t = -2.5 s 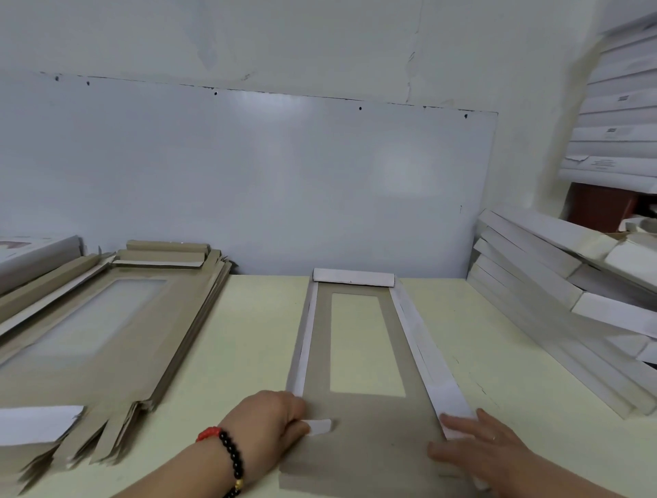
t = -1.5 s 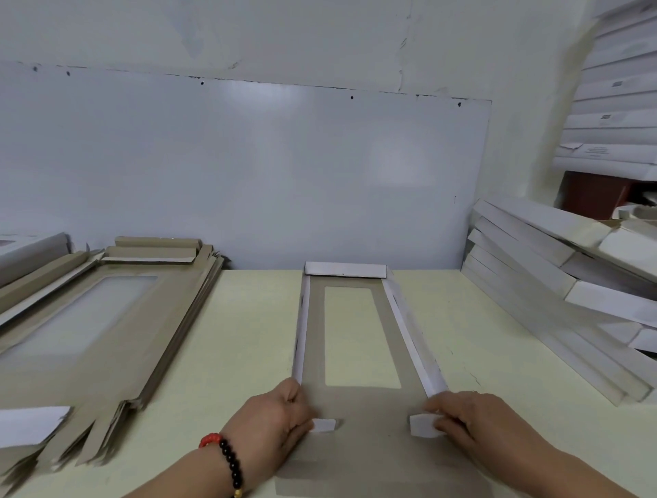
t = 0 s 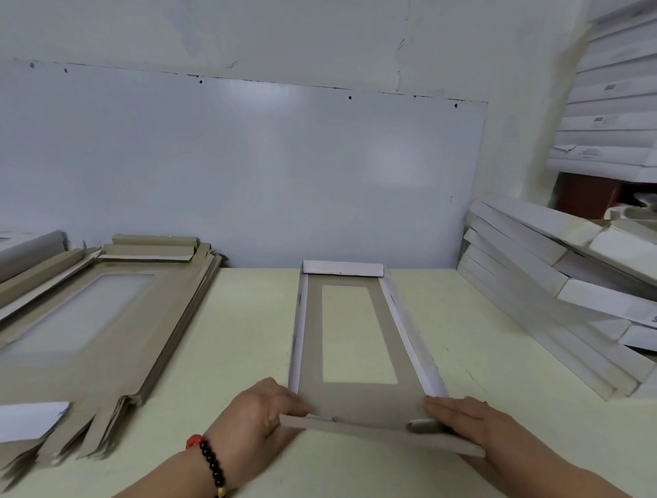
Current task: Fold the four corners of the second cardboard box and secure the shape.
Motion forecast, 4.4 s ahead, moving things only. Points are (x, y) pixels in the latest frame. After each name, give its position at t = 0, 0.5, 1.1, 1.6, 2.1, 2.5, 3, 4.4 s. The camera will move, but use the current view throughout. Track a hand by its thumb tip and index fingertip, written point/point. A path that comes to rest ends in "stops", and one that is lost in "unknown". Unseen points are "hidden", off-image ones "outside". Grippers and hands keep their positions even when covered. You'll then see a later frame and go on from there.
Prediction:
left hand: (312, 414)/(313, 416) (300, 383)/(300, 352) (319, 402)/(311, 403) (322, 462)/(320, 445) (292, 469)/(301, 450) (269, 472)/(273, 446) (300, 409)/(302, 406) (283, 392)/(302, 393)
right hand: (445, 472)/(418, 415) (437, 397)/(433, 384) (435, 385)/(435, 391) (383, 416)/(390, 430) (409, 445)/(425, 435) (411, 418)/(416, 410) (390, 418)/(383, 409) (379, 427)/(373, 415)

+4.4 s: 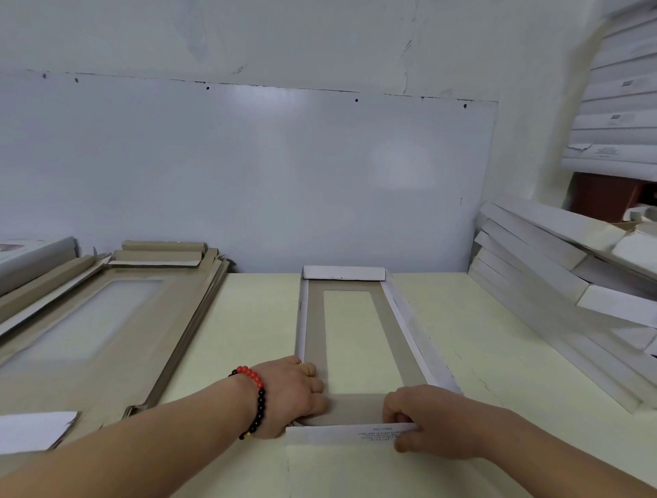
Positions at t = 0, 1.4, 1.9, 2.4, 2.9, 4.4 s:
white cardboard box lid with window: (359, 344) (361, 343) (362, 343) (353, 345) (370, 340) (330, 342)
left hand: (291, 402)/(310, 403) (328, 435)/(320, 412) (338, 433)/(323, 415) (375, 436)/(381, 417) (313, 408)/(330, 400) (361, 427)/(373, 413)
right hand: (390, 440)/(384, 428) (449, 446)/(443, 419) (463, 424)/(434, 422) (450, 443)/(398, 429) (377, 445)/(359, 420) (376, 431)/(374, 416)

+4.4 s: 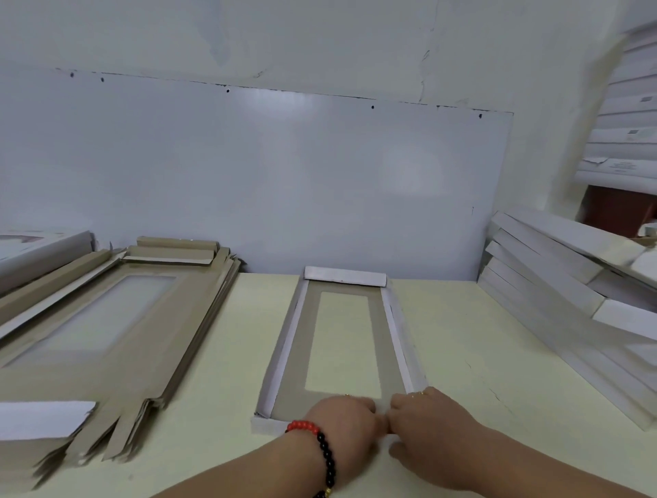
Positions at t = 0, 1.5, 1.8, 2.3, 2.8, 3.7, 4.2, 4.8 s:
white cardboard box lid with window: (343, 345) (372, 347) (371, 347) (369, 345) (367, 342) (380, 346) (326, 365) (353, 353)
left hand: (372, 430)/(384, 417) (345, 433)/(360, 437) (334, 427)/(357, 438) (339, 439)/(359, 436) (379, 435)/(376, 405) (268, 358)/(281, 355) (387, 439)/(390, 427) (357, 462)/(339, 434)
right hand: (387, 435)/(385, 420) (387, 447)/(384, 435) (387, 446)/(367, 434) (385, 496)/(386, 459) (404, 445)/(405, 428) (505, 396)/(483, 394) (415, 422)/(398, 419) (364, 456)/(358, 413)

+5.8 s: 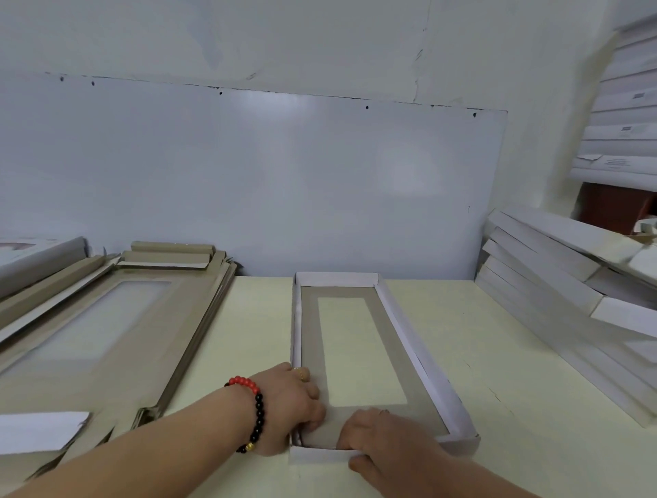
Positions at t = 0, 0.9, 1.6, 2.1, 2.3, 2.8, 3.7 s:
white cardboard box lid with window: (358, 352) (359, 352) (339, 349) (345, 354) stops
left hand: (295, 425)/(313, 420) (310, 442)/(325, 430) (324, 456)/(333, 456) (347, 438)/(355, 423) (347, 439)/(361, 423) (343, 441)/(357, 421) (346, 444)/(388, 445)
right hand: (342, 447)/(328, 431) (341, 445)/(331, 430) outside/(396, 490) (395, 438)/(374, 429) (391, 442)/(375, 438) (392, 447)/(378, 449) (402, 443)/(374, 456)

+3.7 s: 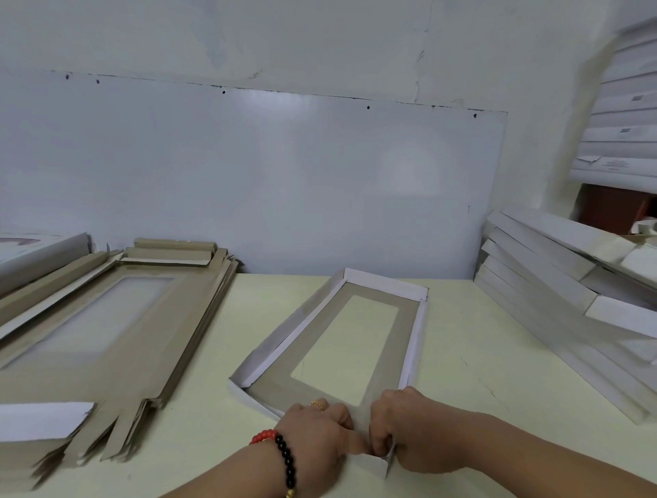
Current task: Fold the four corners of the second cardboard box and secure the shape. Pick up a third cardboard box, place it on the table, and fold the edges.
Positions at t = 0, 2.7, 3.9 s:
white cardboard box lid with window: (346, 350) hidden (580, 211)

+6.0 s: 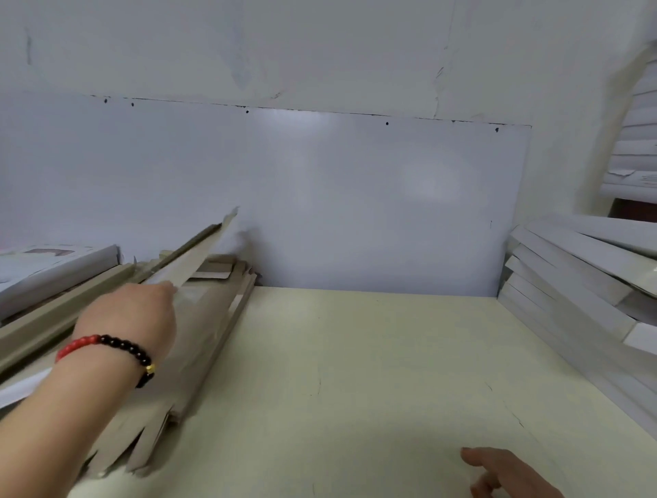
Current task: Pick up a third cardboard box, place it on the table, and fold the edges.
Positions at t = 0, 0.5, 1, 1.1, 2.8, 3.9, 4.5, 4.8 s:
flat brown cardboard box blank with window: hidden hidden (361, 379) (374, 385) (403, 389) (402, 391) (407, 433) (414, 452)

